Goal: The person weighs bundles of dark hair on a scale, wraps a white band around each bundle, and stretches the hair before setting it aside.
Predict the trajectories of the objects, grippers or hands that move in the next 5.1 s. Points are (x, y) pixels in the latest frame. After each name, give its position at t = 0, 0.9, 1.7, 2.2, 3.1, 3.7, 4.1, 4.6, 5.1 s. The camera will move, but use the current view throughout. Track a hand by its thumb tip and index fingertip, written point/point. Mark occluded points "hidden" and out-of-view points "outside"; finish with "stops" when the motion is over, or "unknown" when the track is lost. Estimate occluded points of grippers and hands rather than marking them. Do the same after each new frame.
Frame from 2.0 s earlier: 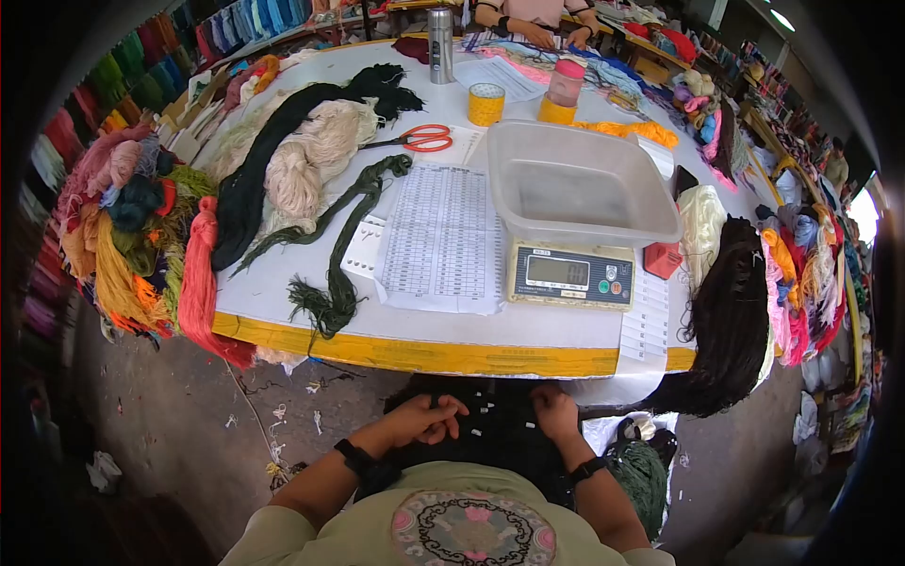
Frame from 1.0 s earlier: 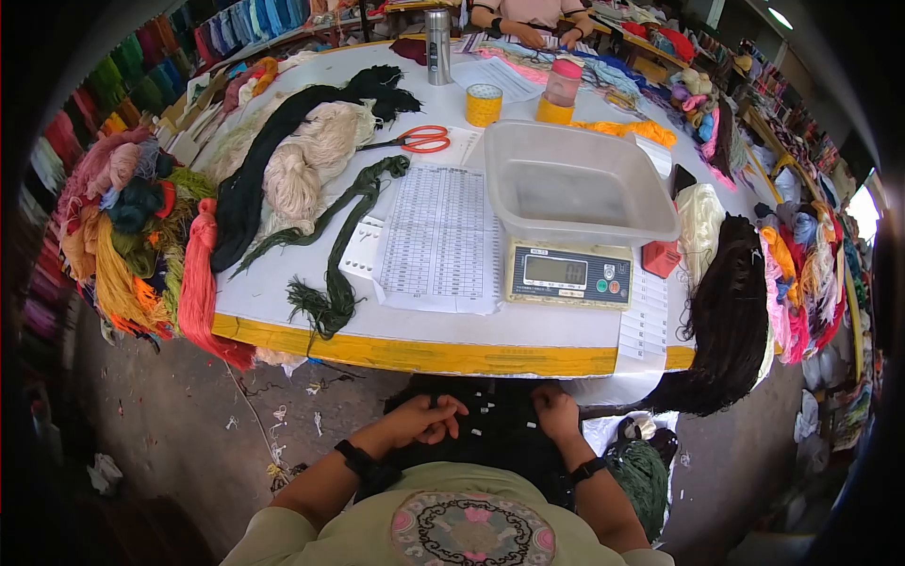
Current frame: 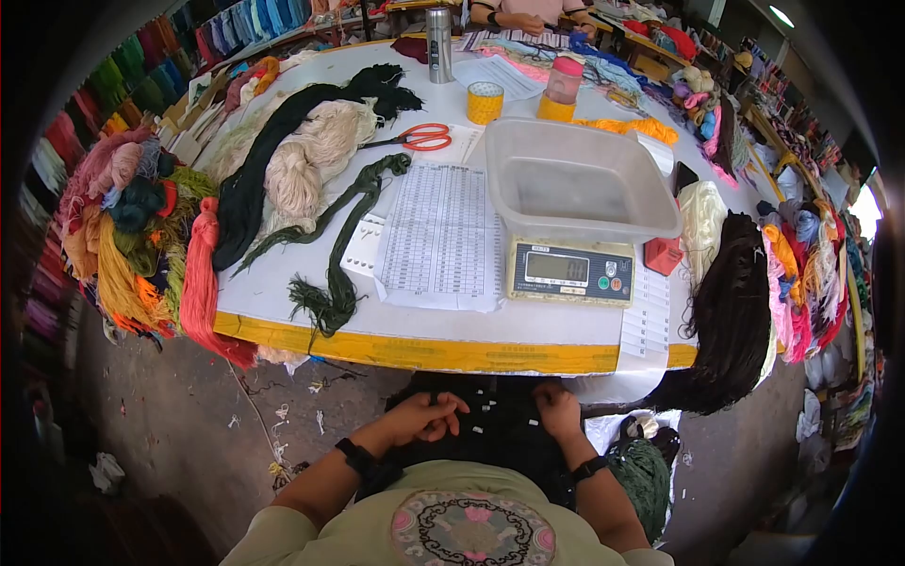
thin dark strand bundle: (433, 400) (431, 399) (430, 398) (430, 398) (431, 398) (432, 398) (412, 394) (448, 399) (439, 379)

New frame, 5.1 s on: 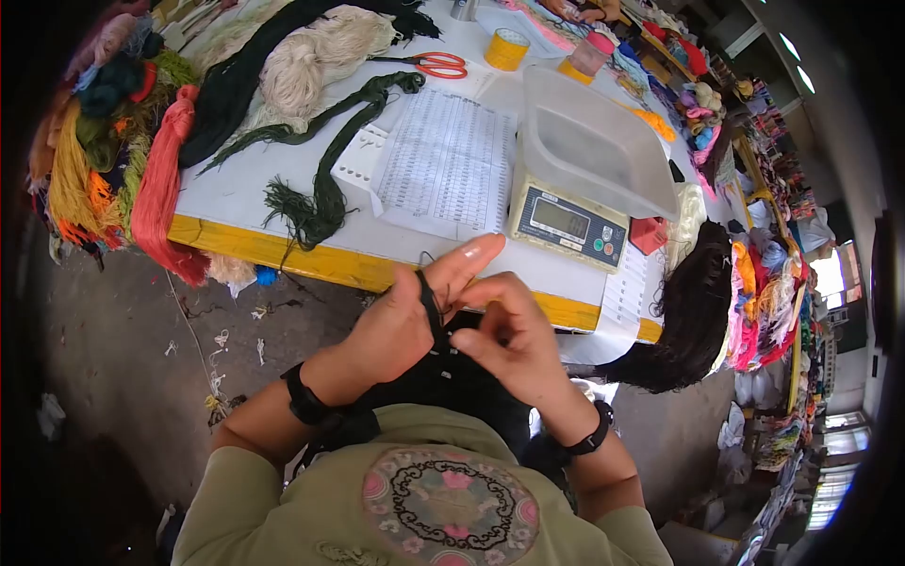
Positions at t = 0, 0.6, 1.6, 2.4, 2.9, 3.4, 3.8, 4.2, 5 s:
thin dark strand bundle: (431, 311) (443, 282) (711, 81) (587, 159) stops
coral pink skein: (160, 184) (160, 184) (160, 184) (160, 184) (160, 184) (177, 134) (160, 175) (150, 195) (141, 188)
left hand: (391, 259)/(484, 238) (379, 264)/(467, 251) (398, 235)/(405, 236) (500, 366)/(518, 343) (322, 343)/(330, 335) (175, 130)/(166, 111) (145, 136)/(142, 126) (131, 163)/(125, 152) (178, 101)/(181, 95)
right hand: (462, 330)/(475, 297) (447, 308)/(436, 312) unknown

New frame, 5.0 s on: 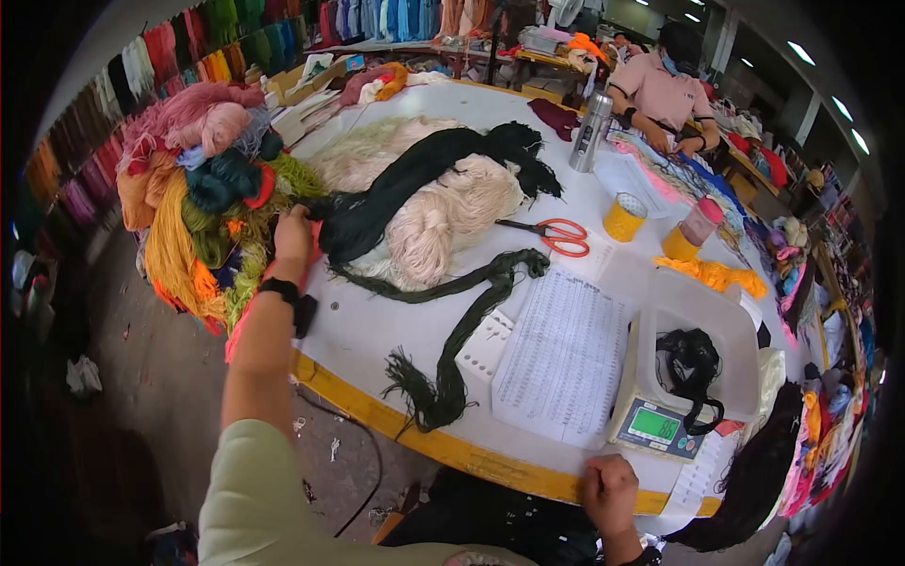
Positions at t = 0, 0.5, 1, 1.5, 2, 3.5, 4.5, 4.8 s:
large dark green skein: (403, 173) (419, 162) (426, 40) hidden hidden hidden hidden outside
coral pink skein: (254, 308) (275, 323) stops
left hand: (298, 218)/(301, 211) (418, 194)/(387, 175) (416, 33)/(415, 42) unknown
right hand: (595, 470)/(594, 467) (595, 473)/(596, 468) (597, 473)/(597, 470) (581, 486)/(584, 474) outside/(147, 559) outside outside outside

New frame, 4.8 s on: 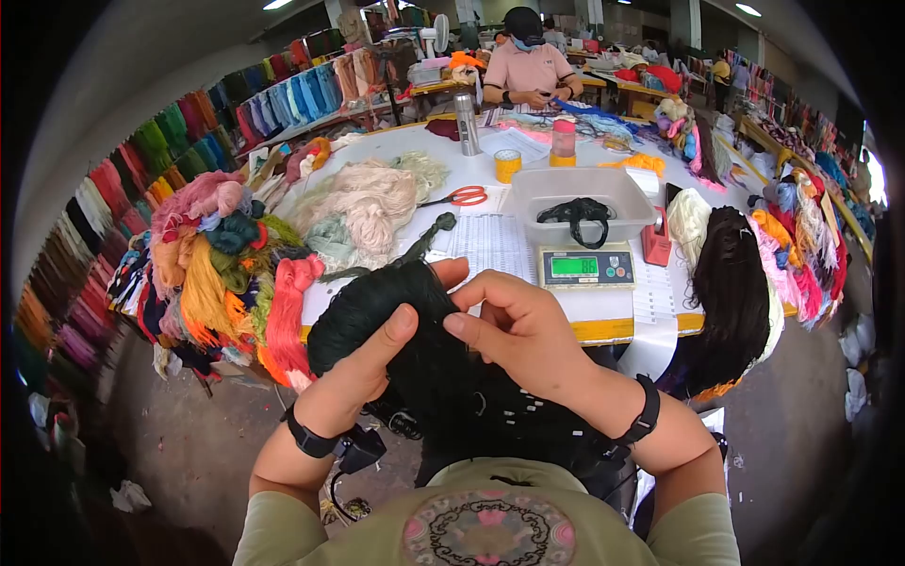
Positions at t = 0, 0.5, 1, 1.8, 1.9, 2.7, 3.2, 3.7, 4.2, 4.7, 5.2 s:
large dark green skein: (389, 314) (425, 292) (400, 318) (378, 401) (364, 376) (429, 320) (437, 265) (520, 305) (512, 300) (500, 308) (520, 319)
thin dark strand bundle: (577, 214) (577, 214) (577, 214) (577, 214) (577, 214) (566, 209) (695, 209) (612, 310) (650, 315) (662, 288) (662, 288)
thin dark strand bundle: hidden hidden (341, 149) (552, 157) (531, 181) (545, 181) (696, 210) (618, 273) (651, 303) (662, 288) (662, 288)
left hand: (426, 316)/(446, 263) (471, 295)/(478, 277) (418, 339)/(433, 351) (382, 393)/(388, 400) (372, 375)/(388, 365) (475, 337)/(485, 350) (432, 273)/(469, 235) (568, 340)/(592, 301) (551, 362)/(582, 341) (548, 324)/(575, 298) (571, 335)/(584, 286)
right hand: (450, 332)/(453, 317) (481, 300)/(486, 289) (493, 223)/(491, 240) (584, 66)/(579, 68) (596, 171)/(590, 163) (596, 256)/(593, 233) (797, 186)/(792, 186) (638, 315)/(641, 323) (649, 324)/(650, 305) (650, 316)/(649, 309) (588, 326)/(580, 316)

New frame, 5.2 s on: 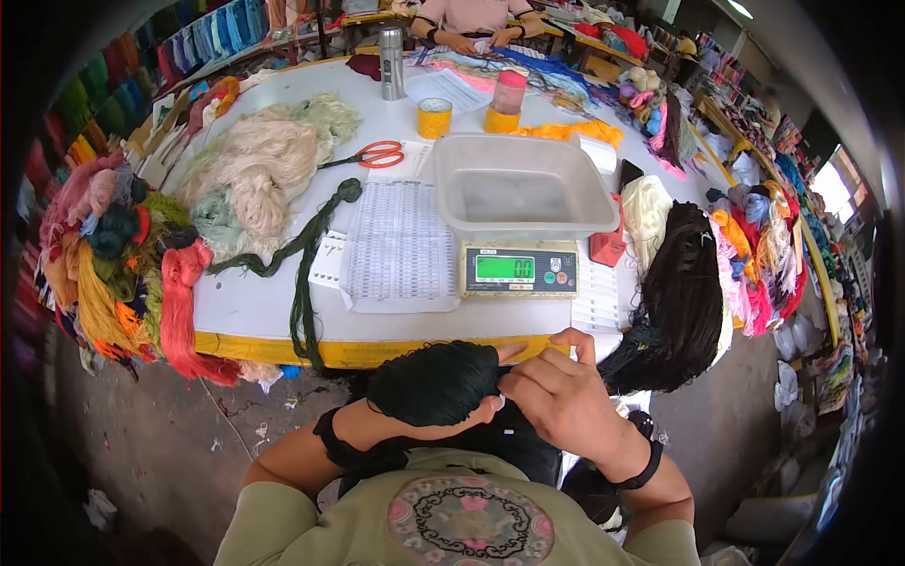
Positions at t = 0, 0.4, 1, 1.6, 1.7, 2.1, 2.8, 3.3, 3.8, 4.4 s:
large dark green skein: (431, 382) (410, 389) (415, 368) (401, 368) (395, 367) (272, 366) (378, 337) (387, 349) (266, 372) (185, 388)
dark strand bundle with white band: hidden hidden (512, 403) (513, 383) (508, 383) (493, 395) (442, 320) (479, 320) (495, 382) (606, 420)
small white label band: (501, 402) (486, 383) (480, 417) (484, 378) (472, 374) (429, 391) hidden hidden hidden hidden
left hand: (497, 405)/(522, 344) (474, 398)/(508, 327) (480, 406)/(464, 424) (476, 379)/(470, 375) (464, 380)/(458, 373) (214, 336)/(249, 350) (412, 350)/(466, 307) (454, 359)/(466, 338) (178, 340)/(195, 359) (91, 328)/(94, 328)
right hand: (520, 396)/(512, 385) (485, 397)/(473, 365) (490, 411)/(489, 395) (492, 391)/(501, 361) (505, 392)/(513, 364) (641, 382)/(638, 387) (440, 370)/(447, 353) (488, 348)/(492, 340) (593, 369)/(588, 394) (661, 392)/(660, 405)

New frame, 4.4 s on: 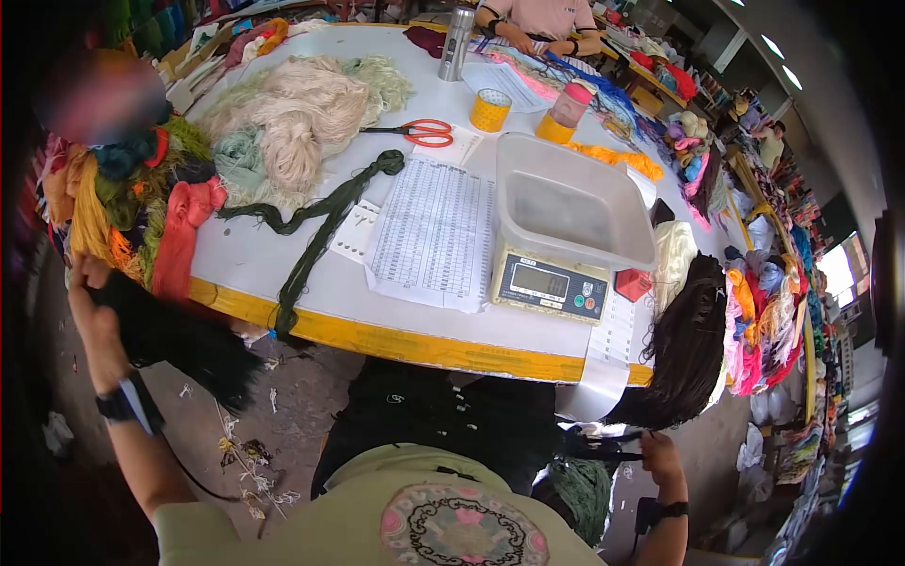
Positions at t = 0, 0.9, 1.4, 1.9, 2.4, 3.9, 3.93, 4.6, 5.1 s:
large dark green skein: (170, 337) (306, 297) (307, 299) (308, 300) (309, 301) (316, 301) (315, 301) (323, 300) (327, 355)
dark strand bundle with white band: (594, 447) (630, 190) (568, 215) (561, 212) (565, 213) stops
left hand: (80, 254)/(83, 254) (364, 270)/(361, 274) (368, 271)/(363, 272) (367, 271)/(362, 274) (369, 274)/(364, 275) (375, 275)/(369, 274) (376, 275)/(370, 274) (371, 275)/(368, 284) (386, 357)/(398, 351)
right hand: (651, 431)/(646, 443) (748, 65)/(735, 75) (596, 298)/(606, 282) (593, 288)/(596, 271) (604, 278)/(611, 272) unknown

